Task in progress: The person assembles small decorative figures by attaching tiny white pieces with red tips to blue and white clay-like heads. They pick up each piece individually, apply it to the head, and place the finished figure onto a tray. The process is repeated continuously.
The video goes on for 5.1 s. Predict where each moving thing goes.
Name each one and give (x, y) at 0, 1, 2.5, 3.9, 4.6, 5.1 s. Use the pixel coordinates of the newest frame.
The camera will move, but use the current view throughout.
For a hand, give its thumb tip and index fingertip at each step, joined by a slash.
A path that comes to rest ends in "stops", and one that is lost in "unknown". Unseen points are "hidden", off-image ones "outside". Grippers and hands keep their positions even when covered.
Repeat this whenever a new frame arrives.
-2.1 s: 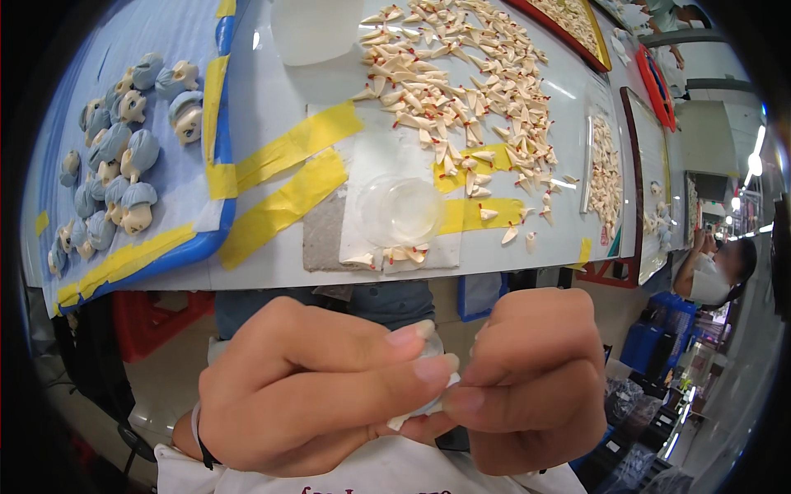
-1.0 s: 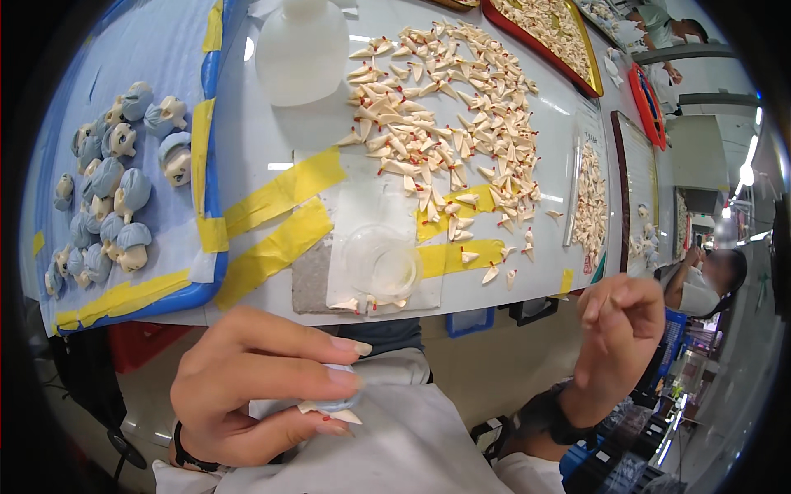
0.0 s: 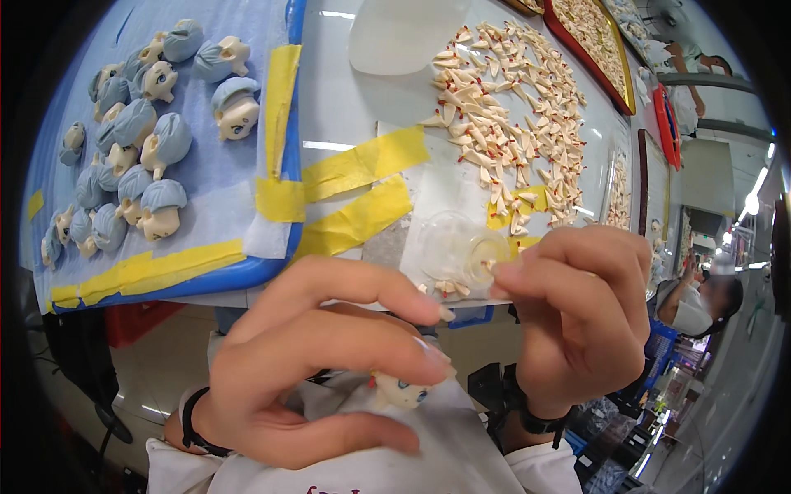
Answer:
blue-haired figure head: (403, 383) (445, 378) hidden hidden hidden hidden
blue-haired figure head: hidden hidden (107, 175) (402, 371) (460, 395) (346, 359)
white ear piece with red tip: (491, 267) (467, 388) hidden hidden hidden hidden
white ear piece with red tip: hidden hidden hidden (485, 278) (474, 410) (346, 377)
left hand: (409, 430)/(403, 373) (463, 408)/(460, 357) (99, 219)/(95, 169) (411, 421)/(429, 345) (450, 401)/(486, 376) (385, 400)/(338, 320)
right hand: (512, 268)/(524, 262) (476, 438)/(526, 370) (632, 211)/(634, 209) (518, 268)/(522, 248) (482, 368)/(504, 403) (566, 215)/(573, 205)

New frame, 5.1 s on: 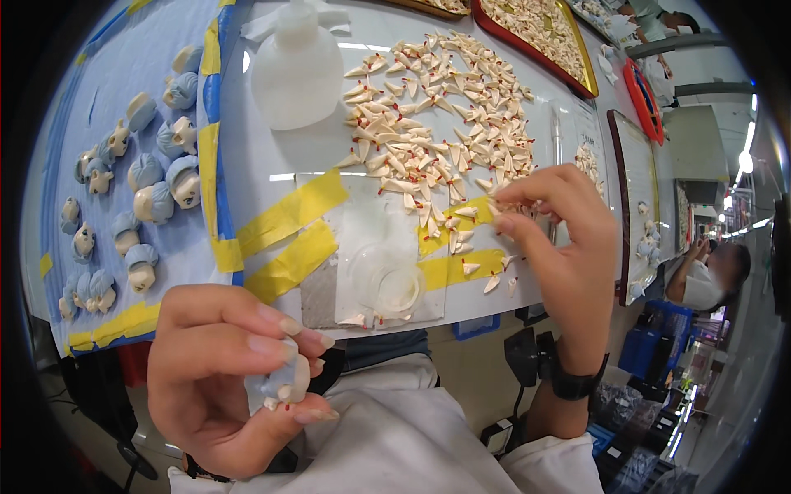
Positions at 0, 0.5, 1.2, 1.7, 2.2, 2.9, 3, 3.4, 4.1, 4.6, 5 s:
blue-haired figure head: (284, 379) (308, 384) (294, 386) (300, 381) (312, 379) (320, 395) (310, 402) (318, 414) (364, 423) (648, 258) hidden
white ear piece with red tip: (285, 394) (313, 401) (297, 401) (306, 395) (297, 397) (282, 401) (280, 401) (287, 407) hidden hidden hidden
white ear piece with red tip: hidden hidden hidden hidden hidden (429, 279) (412, 269) (428, 310) (400, 419) hidden hidden
left hand: (330, 415)/(267, 348) (343, 417)/(298, 355) (325, 416)/(288, 358) (328, 407)/(298, 354) (344, 407)/(307, 351) (336, 422)/(314, 388) (336, 432)/(314, 389) (347, 460)/(326, 380) (392, 442)/(372, 395) (93, 311)/(58, 270) (121, 288)/(100, 242)
right hand: (520, 221)/(525, 209) (509, 216)/(507, 208) (561, 207)/(553, 183) (521, 205)/(525, 198) (523, 204)/(521, 197) (464, 283)/(471, 275) (455, 286)/(452, 279) (441, 320)/(446, 314) (398, 449)/(425, 407) (644, 265)/(650, 254) (612, 248)/(630, 217)

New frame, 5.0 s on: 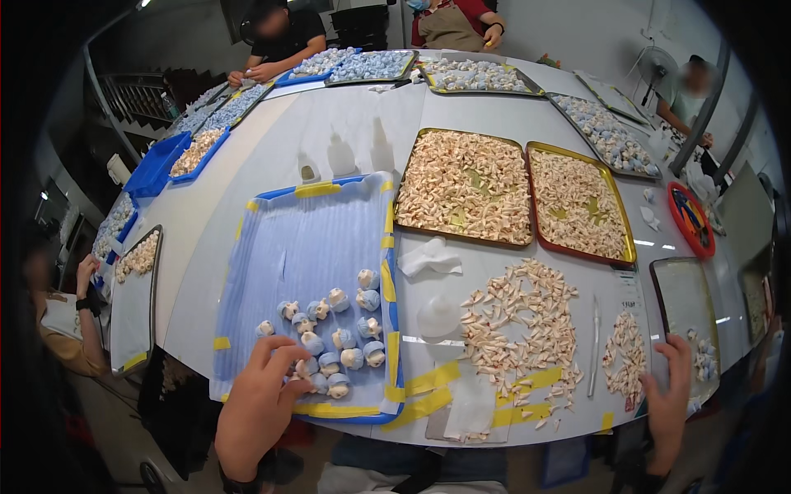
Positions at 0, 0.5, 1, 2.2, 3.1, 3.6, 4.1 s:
blue-haired figure head: hidden hidden (312, 375) (409, 452) (437, 455) (441, 462) (436, 474)
white ear piece with red tip: hidden hidden hidden (624, 440) (491, 427) (450, 475) hidden
left hand: (308, 388)/(302, 360) (321, 378)/(314, 354) (318, 387)/(313, 369) (411, 473)/(400, 439) (438, 476)/(444, 445) (443, 485)/(445, 448) (448, 478)/(447, 455)
right hand: (654, 381)/(667, 351) (610, 370)/(610, 354) (626, 358)/(626, 350) (624, 442)/(631, 433) (515, 415)/(506, 407) (457, 466)/(468, 467) (518, 438)/(536, 428)

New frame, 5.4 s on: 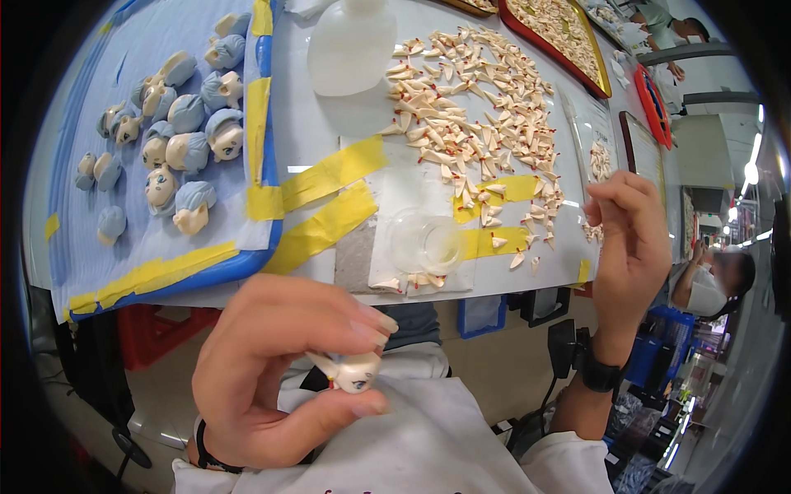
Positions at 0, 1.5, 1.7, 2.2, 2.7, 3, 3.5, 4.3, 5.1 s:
blue-haired figure head: (356, 369) (371, 356) (377, 358) (400, 373) (656, 250) hidden hidden hidden hidden
blue-haired figure head: hidden hidden hidden hidden hidden hidden (157, 205) (224, 342) (302, 361)
white ear piece with red tip: hidden (475, 261) (431, 376) (428, 374) hidden hidden hidden hidden hidden
white ear piece with red tip: hidden hidden hidden hidden hidden hidden (600, 201) (632, 253) (579, 212)
left hand: (388, 411)/(351, 342) (393, 416)/(360, 320) (412, 425)/(362, 314) (425, 407)/(398, 338) (138, 217)/(136, 140) (154, 208)/(165, 151) (134, 213)/(129, 166) (249, 413)/(193, 289) (323, 427)/(290, 335)
right hand: (607, 200)/(602, 187) (481, 273)/(500, 263) (434, 368)/(456, 365) (429, 393)/(465, 353) (650, 254)/(654, 238) (655, 250)/(662, 229) (613, 208)/(615, 202) (630, 254)/(638, 246) (572, 221)/(595, 210)

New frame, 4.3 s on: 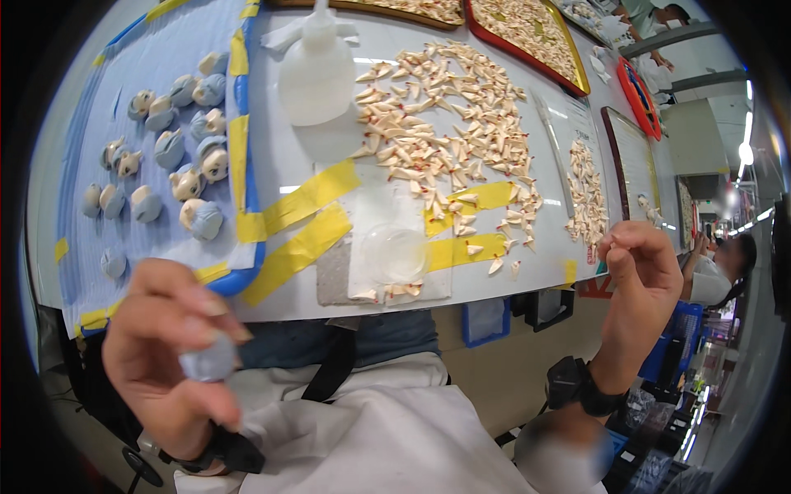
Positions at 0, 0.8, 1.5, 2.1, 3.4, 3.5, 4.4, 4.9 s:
blue-haired figure head: (209, 357) (273, 371) (318, 369) (372, 391) (397, 354) (396, 352) (328, 363) (332, 388)
white ear piece with red tip: (613, 245) (544, 210) (402, 264) (380, 402) hidden hidden (307, 387) (308, 402)
left hand: (232, 419)/(181, 312) (290, 429)/(263, 349) (345, 422)/(309, 351) (375, 409)/(358, 367) (392, 376)/(376, 357) (391, 375)/(373, 355) (378, 406)/(317, 343) (384, 439)/(322, 343)
right hand: (611, 245)/(619, 237) (536, 220)/(560, 206) (448, 245)/(438, 229) (399, 364)/(399, 377) (418, 353)/(403, 359) (417, 353)/(400, 358) (480, 164)/(474, 155) (549, 169)/(539, 152)

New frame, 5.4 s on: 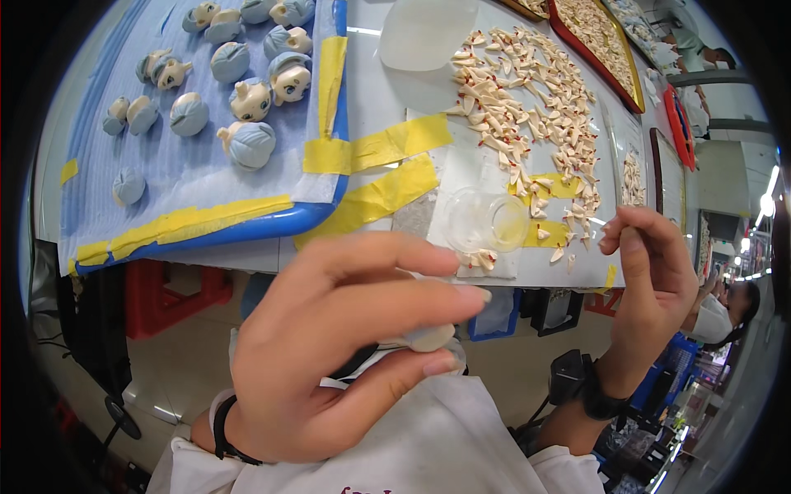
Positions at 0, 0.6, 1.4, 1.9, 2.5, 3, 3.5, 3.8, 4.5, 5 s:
blue-haired figure head: (426, 332) (299, 418) (316, 440) (270, 459) (230, 433) (183, 400) (179, 405) (194, 434) (206, 409) (204, 407)
white ear piece with red tip: hidden hidden (302, 461) (248, 473) (193, 418) hidden hidden hidden hidden hidden
white ear piece with red tip: (604, 228) (574, 319) (431, 461) (442, 433) (576, 301) (554, 304) (581, 334) (576, 350) (599, 359) (647, 360)
left hand: (438, 374)/(444, 305) (342, 453)/(304, 444) (332, 493)/(298, 413) (278, 493)/(248, 428) outside/(225, 370) (172, 448)/(196, 348) (135, 440)/(192, 325) (140, 460)/(207, 338) (149, 436)/(203, 315) (154, 433)/(200, 325)
right hand: (628, 233)/(625, 214) (567, 326)/(591, 315) (440, 464)/(443, 477) (453, 437)/(456, 446) (572, 313)/(610, 298) (553, 322)/(587, 295) (575, 359)/(610, 323) (563, 371)/(609, 322) (615, 377)/(615, 338) (670, 381)/(650, 348)

